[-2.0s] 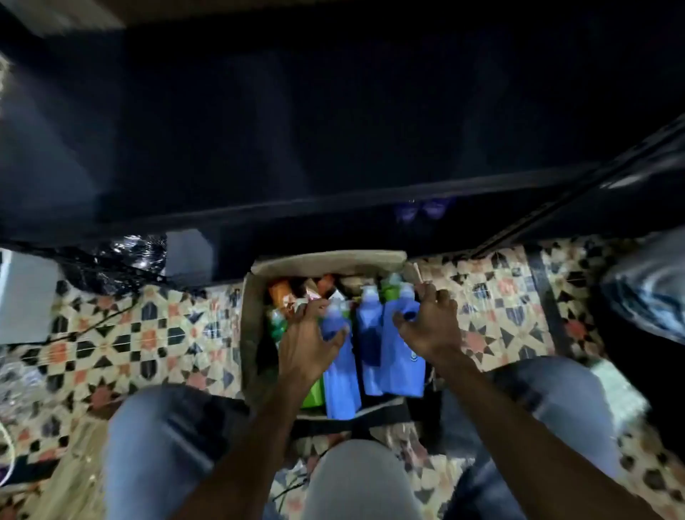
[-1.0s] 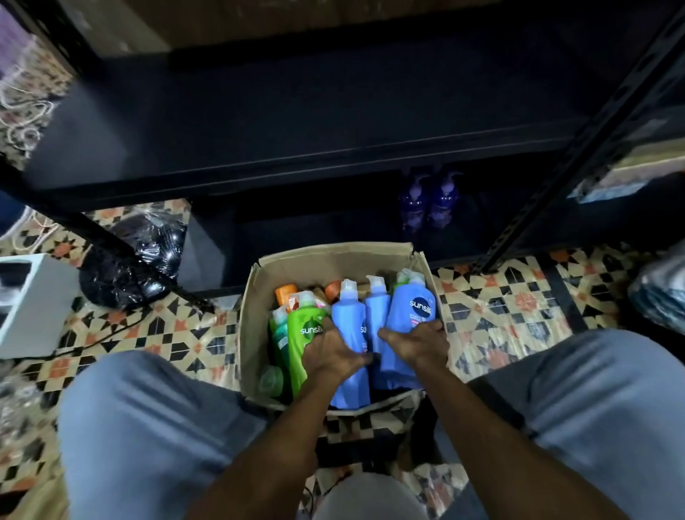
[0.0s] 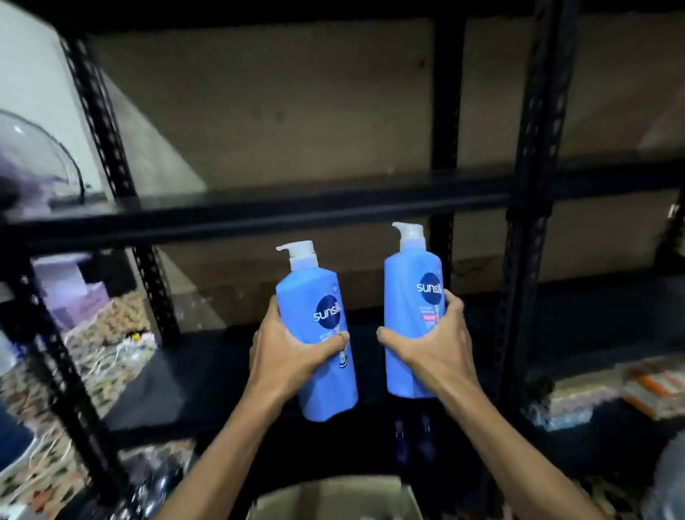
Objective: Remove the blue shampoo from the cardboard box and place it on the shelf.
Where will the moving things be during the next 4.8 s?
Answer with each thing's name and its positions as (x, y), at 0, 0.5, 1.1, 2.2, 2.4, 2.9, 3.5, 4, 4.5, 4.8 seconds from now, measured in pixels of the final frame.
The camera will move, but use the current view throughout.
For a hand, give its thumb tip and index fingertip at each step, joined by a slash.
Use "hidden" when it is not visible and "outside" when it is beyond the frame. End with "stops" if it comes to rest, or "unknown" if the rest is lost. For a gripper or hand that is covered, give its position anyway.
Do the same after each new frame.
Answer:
blue Sunsilk pump bottle: (318, 338) (311, 189) (319, 114) (363, 132) stops
blue Sunsilk pump bottle: (414, 318) (416, 176) (413, 108) (425, 126) (424, 123) (422, 111) stops
left hand: (345, 341)/(309, 302) (344, 187)/(308, 157) (343, 105)/(313, 94) (375, 165)/(347, 157) (375, 170)/(350, 163) (368, 172)/(356, 149) (297, 501)/(294, 471) outside outside outside
right hand: (379, 333)/(434, 294) (379, 191)/(444, 153) (383, 119)/(441, 87) (401, 150)/(453, 124) (401, 164)/(457, 134) (414, 169)/(444, 130) (349, 475)/(356, 421) outside outside outside

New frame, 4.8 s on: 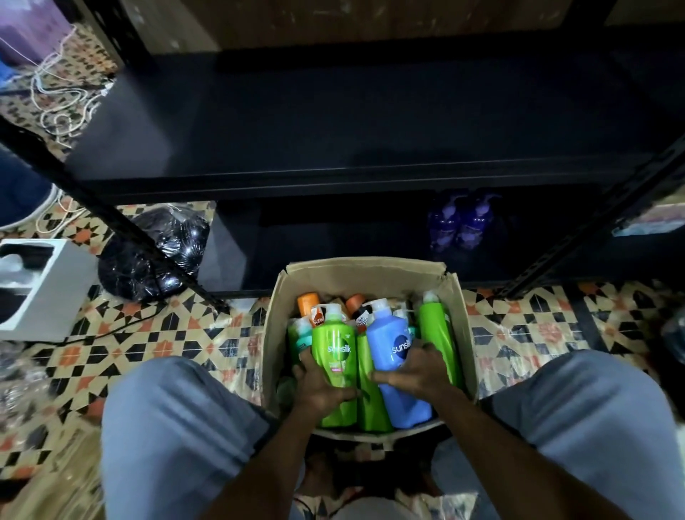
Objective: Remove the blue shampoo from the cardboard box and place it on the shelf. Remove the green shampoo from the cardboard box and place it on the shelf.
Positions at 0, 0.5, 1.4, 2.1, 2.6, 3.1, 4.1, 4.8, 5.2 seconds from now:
blue Sunsilk pump bottle: (396, 367) (399, 350) hidden hidden hidden hidden hidden hidden hidden
lime green Sunsilk pump bottle: (335, 368) (331, 352) hidden hidden hidden hidden hidden hidden hidden
left hand: (364, 392)/(311, 352) (358, 378)/(312, 334) unknown
right hand: (369, 371)/(411, 347) (366, 351)/(409, 333) unknown

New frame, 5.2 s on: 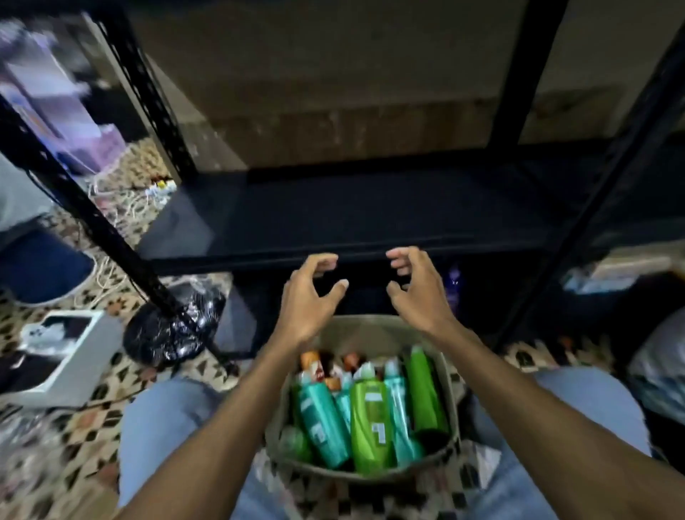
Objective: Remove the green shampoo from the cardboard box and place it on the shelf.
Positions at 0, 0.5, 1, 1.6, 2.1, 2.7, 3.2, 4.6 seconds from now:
lime green Sunsilk pump bottle: (370, 421) (370, 421) (371, 420) (373, 420) (367, 413) (265, 91) outside outside
lime green Sunsilk pump bottle: (426, 393) (426, 393) (422, 391) (420, 406) (416, 401) (424, 115) outside outside
left hand: (347, 283)/(338, 261) (371, 404)/(350, 383) (387, 429)/(351, 396) (391, 435)/(376, 416) (383, 421)/(372, 404) (314, 111)/(295, 95) outside outside
right hand: (394, 286)/(389, 257) (401, 398)/(428, 371) (398, 409)/(435, 377) (396, 421)/(441, 393) (389, 403)/(425, 391) (380, 119)/(408, 112) outside outside

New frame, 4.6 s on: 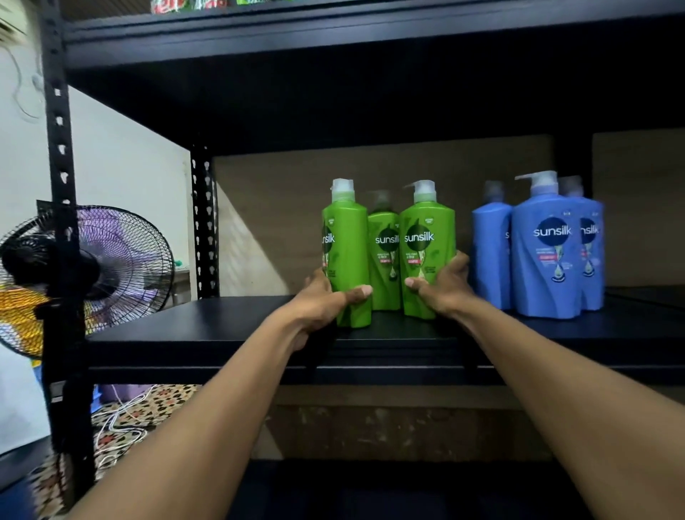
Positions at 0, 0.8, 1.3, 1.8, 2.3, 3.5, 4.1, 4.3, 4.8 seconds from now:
teal green pump bottle: outside outside outside outside outside outside outside outside (491, 505)
left hand: (374, 288)/(343, 266) (375, 290)/(342, 281) (385, 289)/(320, 274) (407, 392)/(357, 321) outside outside outside outside (391, 493)/(306, 407)
right hand: (407, 278)/(451, 255) (406, 277)/(449, 258) (406, 288)/(462, 251) (448, 388)/(479, 307) outside outside outside outside outside/(487, 423)

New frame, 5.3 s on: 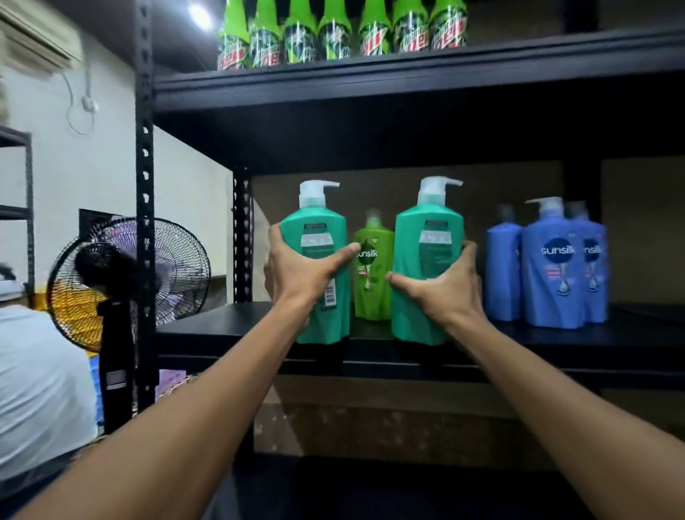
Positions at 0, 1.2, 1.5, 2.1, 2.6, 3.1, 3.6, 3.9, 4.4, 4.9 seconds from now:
teal green pump bottle: (316, 270) (288, 270) (270, 270) (270, 267) (270, 266) (257, 265) stops
teal green pump bottle: (427, 269) (349, 269) (316, 270) stops
left hand: (363, 243)/(300, 226) (309, 306)/(278, 269) (286, 303)/(257, 274) (284, 300)/(248, 282) (283, 300)/(248, 286) (282, 381)/(289, 357) outside outside outside outside
right hand: (384, 273)/(446, 243) (334, 300)/(384, 242) (305, 296)/(347, 247) (305, 293)/(340, 262) (307, 294)/(341, 266) (329, 369)/(334, 315) outside outside outside outside

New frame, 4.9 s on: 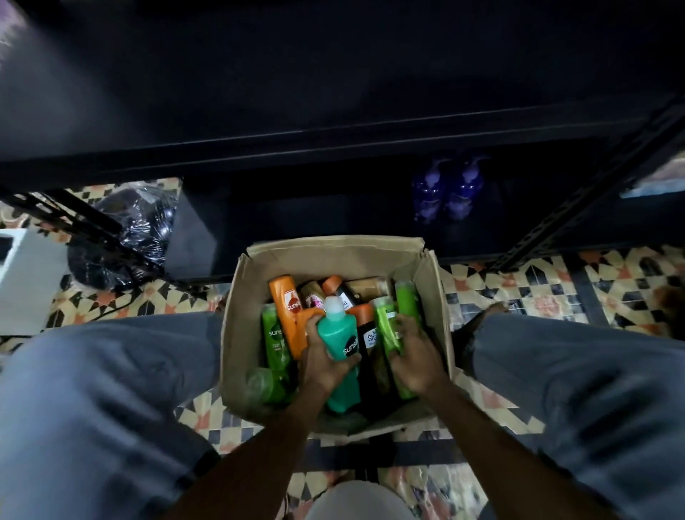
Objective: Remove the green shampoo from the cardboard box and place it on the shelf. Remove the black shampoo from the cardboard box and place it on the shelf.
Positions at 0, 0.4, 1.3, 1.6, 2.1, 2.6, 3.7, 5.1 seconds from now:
teal green pump bottle: (339, 356) (212, 225) hidden hidden hidden hidden hidden hidden
left hand: (362, 359)/(325, 316) (271, 228)/(173, 143) unknown
right hand: (393, 357)/(396, 316) (313, 184)/(280, 85) unknown

